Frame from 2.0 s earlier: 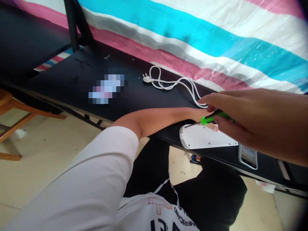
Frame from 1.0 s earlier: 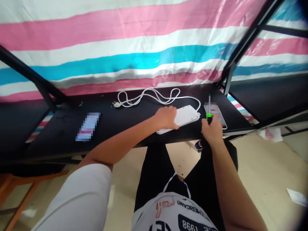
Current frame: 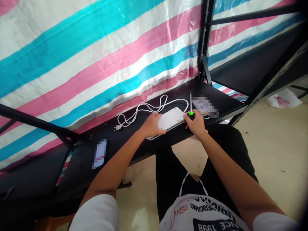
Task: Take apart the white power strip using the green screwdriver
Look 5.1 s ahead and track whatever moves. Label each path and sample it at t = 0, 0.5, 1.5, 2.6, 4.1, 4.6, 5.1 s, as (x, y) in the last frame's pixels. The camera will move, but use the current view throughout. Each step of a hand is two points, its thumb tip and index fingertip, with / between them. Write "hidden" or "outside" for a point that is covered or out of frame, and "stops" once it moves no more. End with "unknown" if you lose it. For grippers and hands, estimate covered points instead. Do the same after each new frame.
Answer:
green screwdriver: (191, 114) (191, 113) (192, 114) (172, 111) (187, 110) stops
white power strip back half with copper contacts: (167, 122) (164, 122) (155, 113) (135, 126) (151, 133) (152, 133) (154, 134)
white power strip socket half with cord: (167, 126) (165, 130) (164, 127) (160, 115) stops
small blue switch button: hidden hidden (169, 109) hidden (162, 132) (162, 134) (163, 130)
left hand: (166, 132)/(163, 116) (164, 131)/(163, 118) (155, 117)/(158, 113) (133, 133)/(136, 122) (144, 135)/(149, 133) (124, 138)/(131, 134) (130, 141)/(132, 138)
right hand: (183, 115)/(187, 114) (184, 114)/(188, 115) (185, 115)/(188, 115) (170, 115)/(173, 112) (166, 124)/(165, 122) (169, 126)/(167, 122) (169, 124)/(168, 120)

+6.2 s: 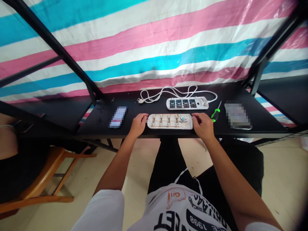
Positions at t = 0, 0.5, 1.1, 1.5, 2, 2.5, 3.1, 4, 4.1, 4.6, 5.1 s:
small blue switch button: (183, 119) (183, 119) (183, 119) (184, 117) (197, 112) (196, 113) (191, 113) (184, 112) (185, 114) stops
left hand: (146, 116)/(149, 116) (155, 128)/(152, 113) (155, 127)/(153, 114) (155, 127)/(153, 114) (155, 127)/(152, 114) (154, 124)/(151, 113) (158, 124)/(154, 111) (159, 124)/(154, 111) stops
right hand: (194, 117)/(191, 115) (182, 121)/(182, 118) (182, 120)/(182, 119) (184, 119)/(183, 117) (195, 112)/(196, 109) (194, 112)/(195, 111) (187, 103)/(187, 102) (187, 113)/(184, 113) (186, 114)/(183, 115) (186, 116)/(183, 116) (187, 115)/(186, 117)

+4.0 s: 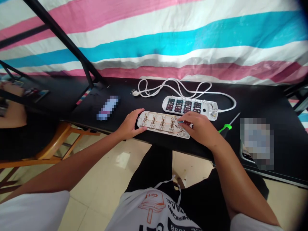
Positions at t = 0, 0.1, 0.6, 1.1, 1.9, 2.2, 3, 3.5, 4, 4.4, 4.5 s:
small blue switch button: (179, 122) (179, 124) (179, 125) (179, 126) (179, 126) (179, 126) (180, 123) (183, 120) (187, 117) (190, 113) (192, 113)
right hand: (182, 124)/(177, 123) (181, 125)/(177, 125) (179, 127)/(176, 126) (182, 126)/(180, 128) (182, 127)/(181, 130) (182, 127)/(180, 129) (181, 125)/(181, 124) (182, 124)/(179, 124) (181, 124)/(178, 124) (191, 114)/(190, 112) (193, 113)/(192, 111)

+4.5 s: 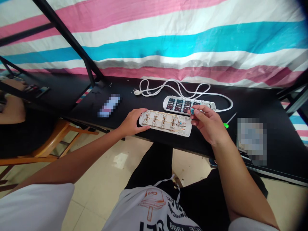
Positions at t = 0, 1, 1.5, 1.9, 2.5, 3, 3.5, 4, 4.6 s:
small blue switch button: (192, 112) (199, 108) (191, 114) (210, 103) hidden hidden hidden hidden hidden
right hand: (193, 111)/(192, 109) (200, 107)/(201, 106) (194, 113)/(191, 112) (211, 105)/(208, 103) (205, 109)/(204, 110) (203, 108)/(203, 109) (203, 107)/(203, 109) (204, 110)/(203, 112) (205, 111)/(203, 113)

